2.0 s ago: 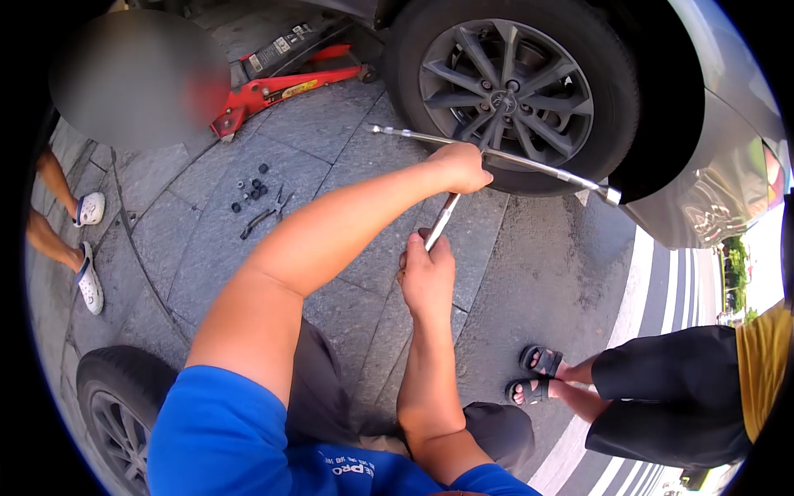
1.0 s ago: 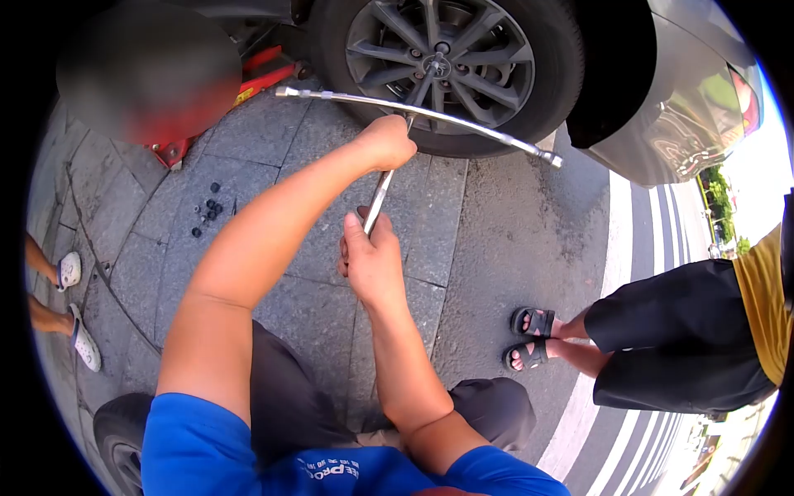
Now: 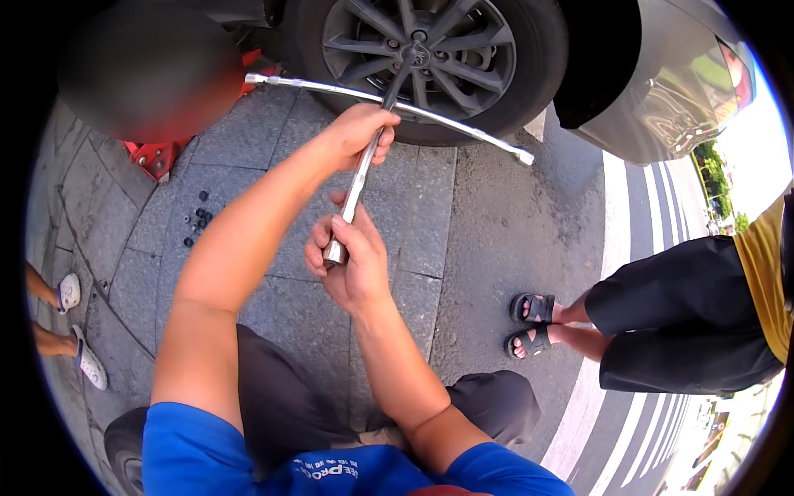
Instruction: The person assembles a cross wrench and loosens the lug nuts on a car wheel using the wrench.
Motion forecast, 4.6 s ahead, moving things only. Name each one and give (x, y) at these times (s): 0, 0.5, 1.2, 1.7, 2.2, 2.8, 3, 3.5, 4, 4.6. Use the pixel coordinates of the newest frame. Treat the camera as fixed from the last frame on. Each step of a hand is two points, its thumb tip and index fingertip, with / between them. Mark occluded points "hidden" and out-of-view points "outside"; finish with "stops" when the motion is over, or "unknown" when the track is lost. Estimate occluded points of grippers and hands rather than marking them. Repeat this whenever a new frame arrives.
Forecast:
chrome cross lug wrench: (387, 103) (390, 99) (388, 114) (343, 192) (265, 270) (278, 218) (326, 160) (389, 132) (378, 114) (377, 107)
left hand: (398, 121)/(390, 136) (395, 124)/(391, 135) (403, 134)/(388, 143) (360, 197)/(365, 211) (277, 266)/(286, 271) (292, 221)/(302, 232) (338, 172)/(340, 186) (389, 144)/(382, 160) (382, 136)/(363, 144) (376, 131)/(371, 142)
right hand: (335, 216)/(333, 200) (335, 215)/(339, 199) (333, 233)/(332, 218) (382, 296)/(385, 295) (343, 317)/(347, 312) (349, 303)/(351, 300) (338, 287)/(337, 284) (350, 248)/(348, 243) (331, 224)/(326, 213) (334, 218)/(321, 205)

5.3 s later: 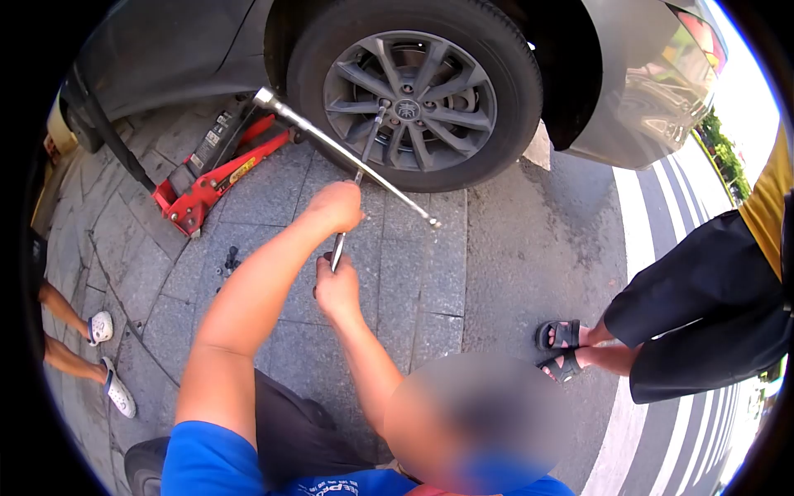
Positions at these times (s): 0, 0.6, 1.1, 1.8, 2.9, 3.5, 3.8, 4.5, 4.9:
left hand: (360, 208)/(347, 203) (363, 203)/(356, 207) (362, 192)/(360, 201) (357, 210)/(346, 202) (362, 191)/(360, 197) (364, 195)/(354, 200) (362, 190)/(356, 197) (365, 197)/(353, 200) (363, 189)/(356, 199)
right hand: (316, 259)/(318, 252) (324, 257)/(318, 247) (321, 260)/(314, 245) (312, 261)/(311, 258) (324, 250)/(315, 243) (331, 250)/(322, 250) (324, 246)/(316, 245) (313, 254)/(308, 248) (322, 251)/(310, 243)

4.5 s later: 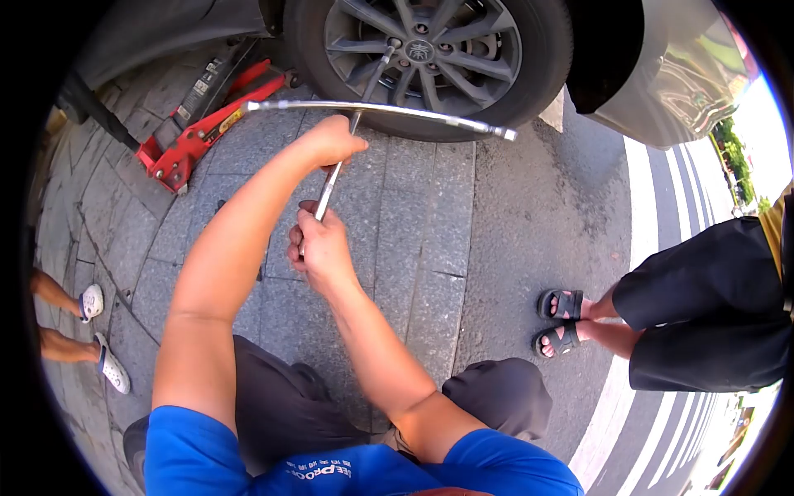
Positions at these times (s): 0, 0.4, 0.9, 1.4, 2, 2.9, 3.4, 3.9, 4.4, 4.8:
chrome cross lug wrench: (360, 107) (357, 113) (354, 115) (340, 114) (360, 134) (361, 115) (360, 118) (355, 211) (269, 262) (285, 213)
left hand: (369, 144)/(355, 148) (367, 135)/(358, 146) (372, 136)/(363, 141) (368, 145)/(352, 151) (359, 145)/(355, 145) (365, 142)/(349, 138) (372, 145)/(363, 152) (377, 214)/(384, 225) (286, 261)/(294, 267) (306, 219)/(316, 227)
right hand: (305, 212)/(300, 204) (317, 209)/(303, 199) (314, 214)/(302, 199) (312, 213)/(298, 205) (302, 222)/(308, 212) (304, 224)/(312, 216) (315, 233)/(322, 215) (431, 296)/(423, 275) (338, 302)/(338, 290) (366, 291)/(363, 284)

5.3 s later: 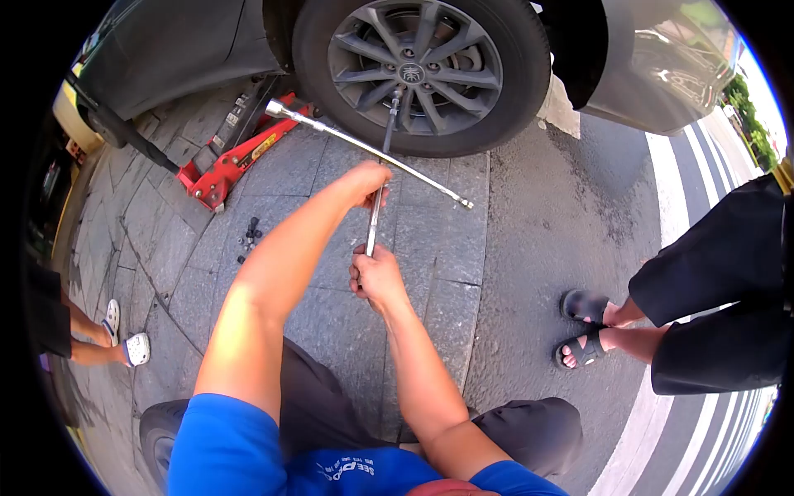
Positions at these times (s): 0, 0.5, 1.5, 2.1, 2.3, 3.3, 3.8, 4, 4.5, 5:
chrome cross lug wrench: (383, 156) (387, 148) (376, 157) (377, 153) (376, 151) (377, 150) (374, 143) (368, 153) stops
left hand: (390, 178)/(388, 184) (394, 162)/(386, 171) (376, 180)/(366, 179) (379, 184)/(365, 189) (379, 175)/(373, 179) (385, 167)/(377, 179) (379, 176)/(374, 183) (374, 181)/(366, 182) (374, 177)/(366, 181) (409, 163)/(408, 152)
right hand: (356, 258)/(355, 253) (356, 233)/(352, 228) (328, 232)/(326, 230) (334, 232)/(334, 232) (345, 224)/(335, 217) (344, 226)/(335, 220) (342, 226)/(334, 224) (331, 225)/(330, 226) (328, 227)/(324, 226) (343, 232)/(340, 216)

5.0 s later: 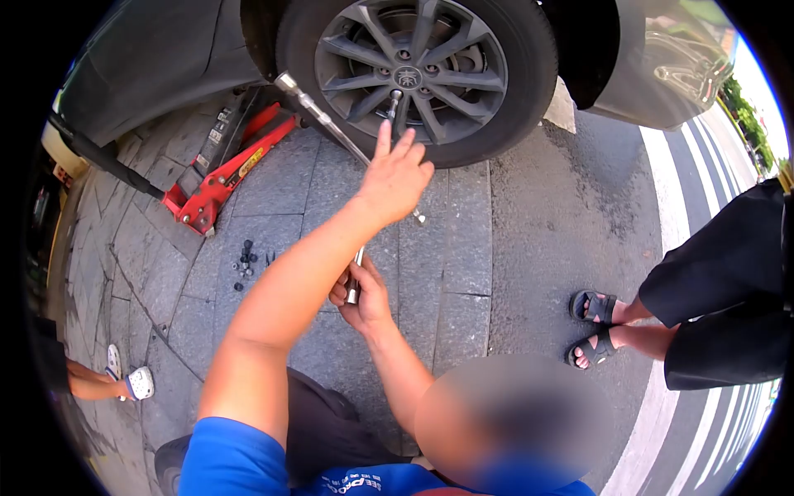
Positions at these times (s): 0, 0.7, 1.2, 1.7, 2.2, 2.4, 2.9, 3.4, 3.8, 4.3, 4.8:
left hand: (419, 183)/(418, 170) (398, 183)/(395, 180) (347, 158)/(350, 170) (400, 185)/(384, 184) (359, 172)/(351, 156) (336, 198)/(326, 204) (398, 184)/(387, 190) (398, 188)/(388, 187) (416, 190)/(412, 175) (371, 201)/(348, 196) (388, 194)/(371, 199)
right hand: (353, 265)/(346, 246) (366, 266)/(362, 251) (346, 264)/(339, 248) (358, 263)/(344, 240) (350, 269)/(345, 237) (361, 274)/(352, 245) (356, 267)/(346, 239) (349, 266)/(343, 243) (340, 261)/(337, 244) (330, 266)/(344, 261) (328, 265)/(338, 256)

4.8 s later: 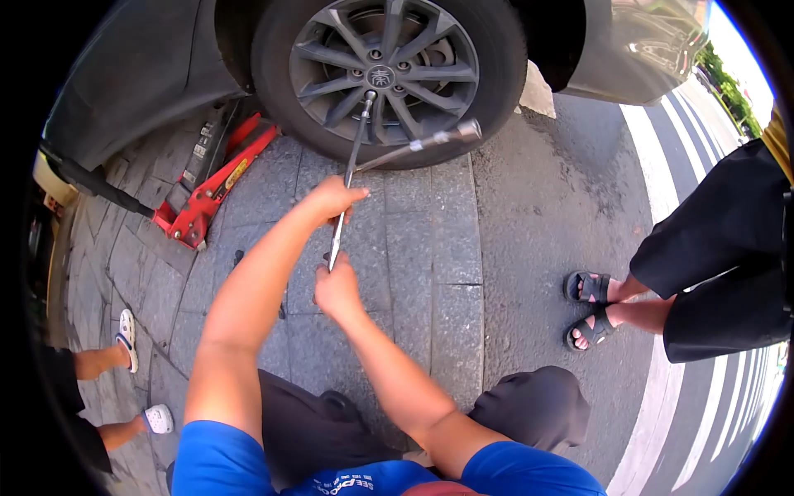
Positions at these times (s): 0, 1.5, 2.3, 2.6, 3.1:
chrome cross lug wrench: (351, 170) (293, 295) (272, 345) (242, 392) (226, 357)
left hand: (368, 190)/(352, 196) (312, 287)/(321, 297) (289, 341)/(296, 346) (247, 380)/(253, 383) (224, 334)/(229, 340)
right hand: (314, 263)/(324, 254) (374, 333)/(369, 316) (349, 364)/(339, 353) (297, 392)/(296, 385) (377, 209)/(378, 214)

